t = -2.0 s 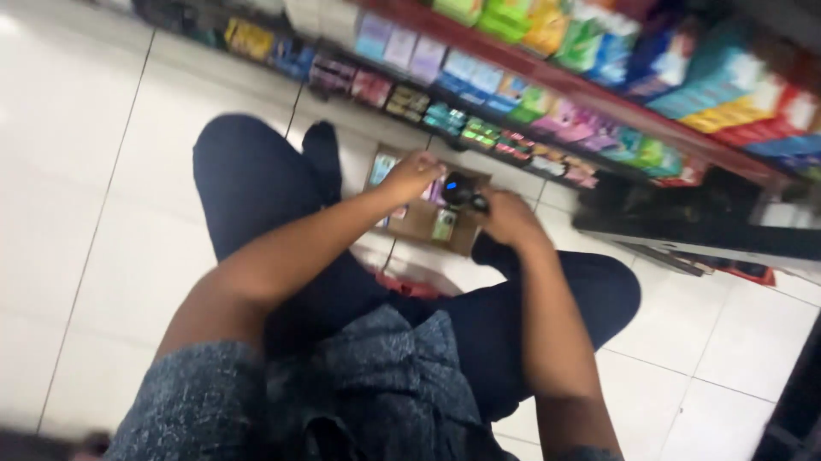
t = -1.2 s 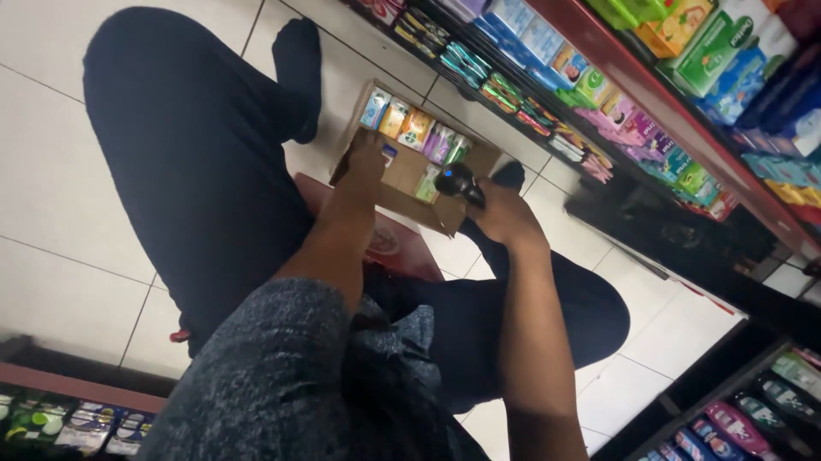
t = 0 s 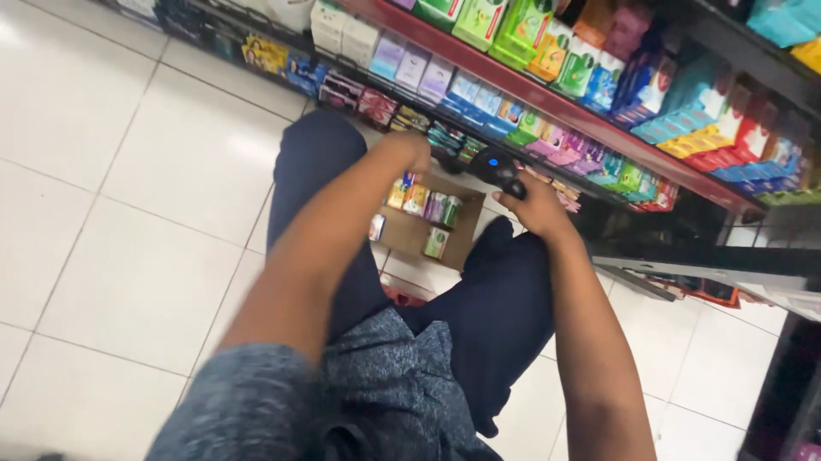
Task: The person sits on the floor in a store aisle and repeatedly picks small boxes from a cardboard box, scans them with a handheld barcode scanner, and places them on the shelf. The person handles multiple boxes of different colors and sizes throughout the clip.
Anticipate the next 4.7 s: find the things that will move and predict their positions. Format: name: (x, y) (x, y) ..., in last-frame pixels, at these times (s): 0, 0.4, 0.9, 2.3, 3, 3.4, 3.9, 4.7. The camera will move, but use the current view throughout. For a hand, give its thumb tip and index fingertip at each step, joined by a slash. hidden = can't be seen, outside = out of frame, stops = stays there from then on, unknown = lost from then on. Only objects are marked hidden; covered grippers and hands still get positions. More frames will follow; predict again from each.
black handheld barcode scanner: (496, 168) (544, 180) (514, 212) (476, 236) (478, 230) (478, 227) (478, 226) (461, 188)
blue and white soap box: hidden (497, 154) (466, 149) (472, 177) (485, 191) (489, 194) (489, 190) (577, 173)
left hand: (417, 176)/(413, 169) (473, 180)/(479, 170) (459, 139)/(461, 143) (469, 181)/(471, 161) (472, 190)/(481, 182) (478, 180)/(475, 194) (481, 193)/(487, 195) (451, 156)/(457, 160)
right hand: (493, 200)/(503, 182) (513, 207)/(521, 198) (501, 229)/(511, 213) (473, 259)/(474, 229) (473, 256)/(480, 224) (476, 251)/(482, 222) (478, 249)/(486, 218) (550, 198)/(554, 183)

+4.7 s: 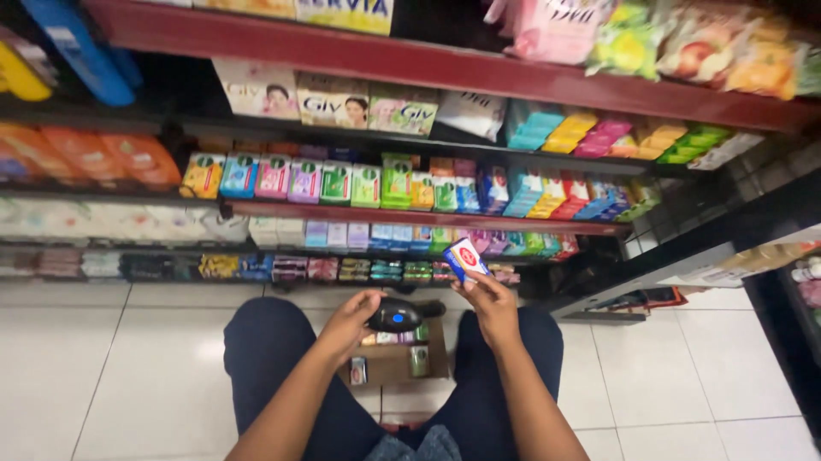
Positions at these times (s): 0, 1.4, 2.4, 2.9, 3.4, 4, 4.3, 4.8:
black handheld barcode scanner: (398, 315) (385, 328) (382, 329) (382, 328) (382, 325) (410, 331) (431, 340) (429, 342)
blue and white soap box: (466, 260) (491, 204) (488, 201) (488, 200) (490, 187) stops
left hand: (376, 297)/(385, 297) (367, 306)/(377, 312) (364, 307)/(374, 312) (365, 306)/(374, 311) (362, 303)/(374, 308) (390, 312)/(398, 314) (396, 315)/(392, 307) (396, 306)/(387, 299)
right hand: (466, 286)/(463, 273) (479, 222)/(494, 199) (478, 237)/(490, 193) (478, 236)/(490, 195) (433, 285)/(428, 249) (433, 351)/(422, 325) (454, 350)/(444, 331) (449, 352)/(447, 338)

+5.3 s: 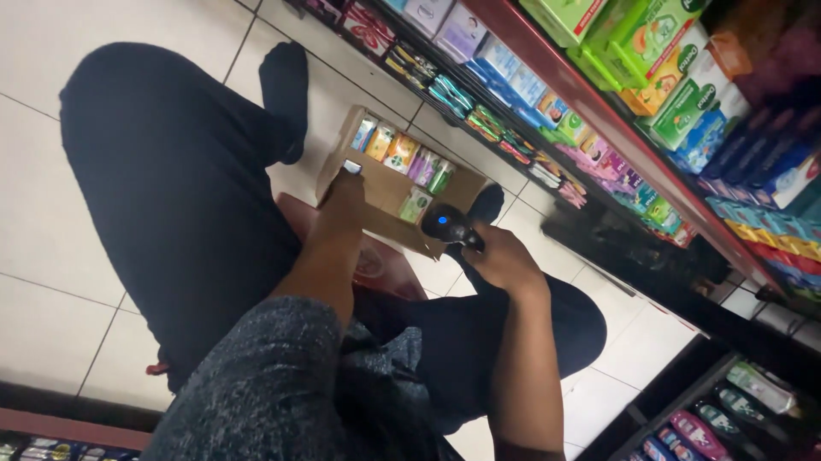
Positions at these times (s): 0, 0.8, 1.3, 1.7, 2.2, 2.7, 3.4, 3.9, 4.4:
black handheld barcode scanner: (449, 225) (443, 224) (440, 226) (442, 232) (450, 227) (463, 212) (497, 214) (511, 226) (507, 226)
blue and white soap box: (351, 168) (357, 171) (360, 172) (359, 169) (355, 167) (381, 168) (456, 171) (473, 171) (465, 165)
left hand: (417, 156)/(399, 137) (370, 170)/(353, 165) (379, 177)/(351, 175) (379, 189)/(363, 174) (364, 202)/(369, 189) (407, 178)/(422, 141) (439, 173)/(446, 133) (457, 169)/(463, 133) (442, 167)/(450, 128)
right hand: (466, 252)/(470, 237) (461, 251)/(464, 236) (458, 254)/(462, 237) (458, 256)/(462, 241) (464, 253)/(469, 236) (477, 245)/(481, 222) (500, 252)/(512, 224) stops

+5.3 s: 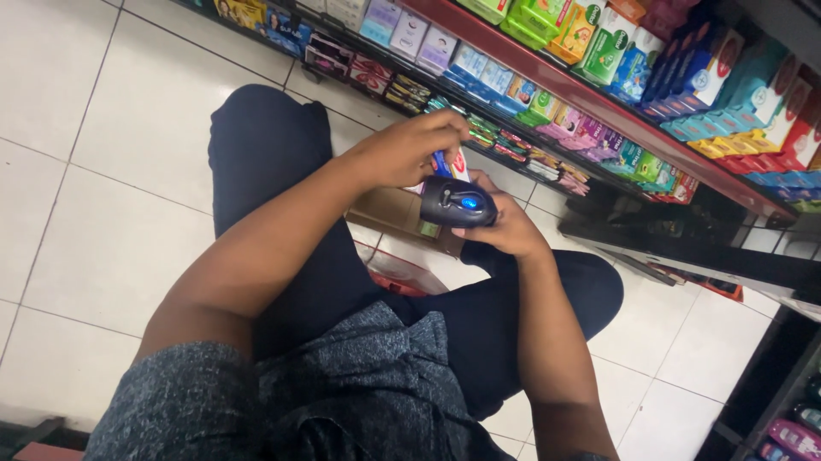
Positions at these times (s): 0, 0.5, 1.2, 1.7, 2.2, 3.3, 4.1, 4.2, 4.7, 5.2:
black handheld barcode scanner: (458, 204) (456, 189) (450, 195) (450, 221) (438, 213) (495, 147) (478, 133) stops
blue and white soap box: (450, 163) (481, 155) (502, 172) (483, 192) (477, 184) (680, 109) (646, 100) (648, 98) (652, 98) (660, 99)
left hand: (439, 168)/(455, 151) (431, 202)/(469, 167) (432, 219)/(453, 176) (423, 238)/(458, 210) (422, 236)/(457, 196) (468, 153)/(499, 111) (455, 129)/(475, 100) (455, 130)/(474, 100) (455, 132)/(473, 102) (456, 138)/(474, 106)
right hand: (456, 234)/(451, 210) (457, 218)/(456, 192) (487, 205)/(483, 193) (489, 196)/(491, 217) (477, 218)/(482, 176) (633, 110)/(665, 108) (639, 135)/(650, 96) (642, 138)/(650, 96) (643, 138)/(654, 96) (571, 125)/(628, 72)

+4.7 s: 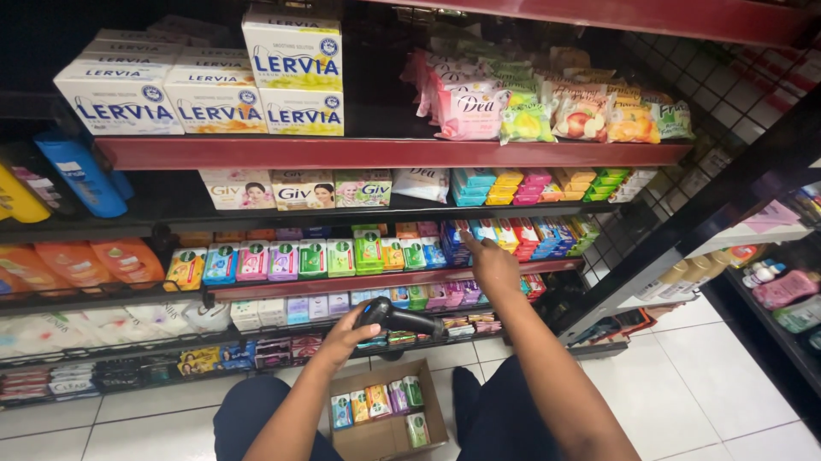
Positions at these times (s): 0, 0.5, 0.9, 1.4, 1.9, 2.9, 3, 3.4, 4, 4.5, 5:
black handheld barcode scanner: (394, 318) (396, 320) (397, 320) (396, 319) (402, 327) (409, 349) (405, 350) (401, 351) (406, 347) (407, 337) (404, 325)
blue and white soap box: (458, 236) (430, 209) stops
light green and white soap box: (417, 429) (417, 429) (417, 429) (417, 429) (417, 429) (414, 398) (413, 398) (417, 396) (416, 397) (385, 394) (355, 327)
left hand: (376, 326)/(380, 303) (380, 330)/(383, 304) (380, 330)/(384, 304) (379, 329)/(384, 303) (400, 349)/(393, 311) (412, 402)/(407, 400) (418, 401)/(408, 402) (427, 404)/(413, 396) (425, 411)/(418, 411) (372, 386)/(372, 379) (348, 345)/(344, 318)
right hand: (478, 252)/(462, 233) (439, 274)/(442, 232) (439, 271)/(445, 230) (438, 268)/(441, 232) (423, 353)/(415, 325) (429, 357)/(428, 345) (426, 357)/(426, 346) (422, 358)/(423, 347) (427, 353)/(428, 342) (426, 345)/(427, 330) (424, 332)/(424, 320)

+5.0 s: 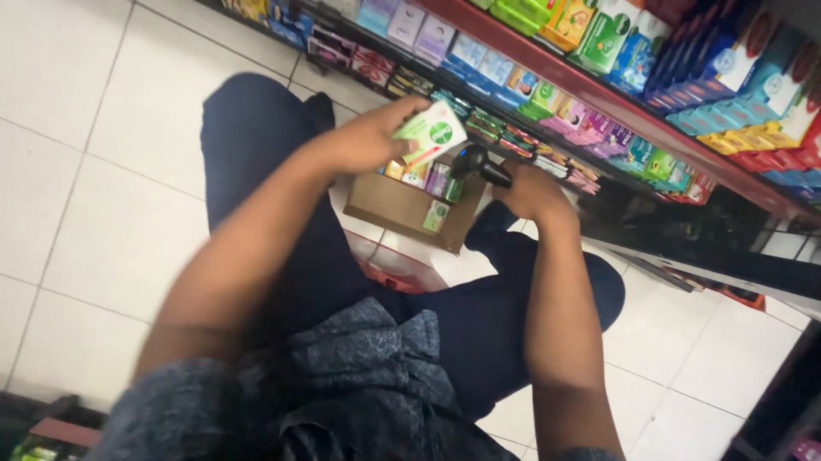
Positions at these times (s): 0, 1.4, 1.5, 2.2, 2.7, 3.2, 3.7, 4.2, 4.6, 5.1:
black handheld barcode scanner: (477, 164) (463, 147) (466, 146) (450, 176) (441, 185) (447, 170) (439, 173) stops
light green and white soap box: (431, 133) (416, 87) (415, 89) (411, 97) (427, 103) (406, 52) (402, 16) outside outside outside
left hand: (409, 150)/(425, 110) (412, 80)/(423, 55) (412, 83)/(419, 54) (421, 86)/(412, 66) (429, 111)/(410, 76) (393, 72)/(387, 35) (405, 42)/outside outside outside outside
right hand: (493, 191)/(502, 176) (461, 187)/(463, 173) (462, 185)/(463, 167) (464, 208)/(456, 175) (471, 216)/(452, 178) (466, 200)/(457, 168) (464, 197)/(454, 165) (458, 200)/(447, 168) stops

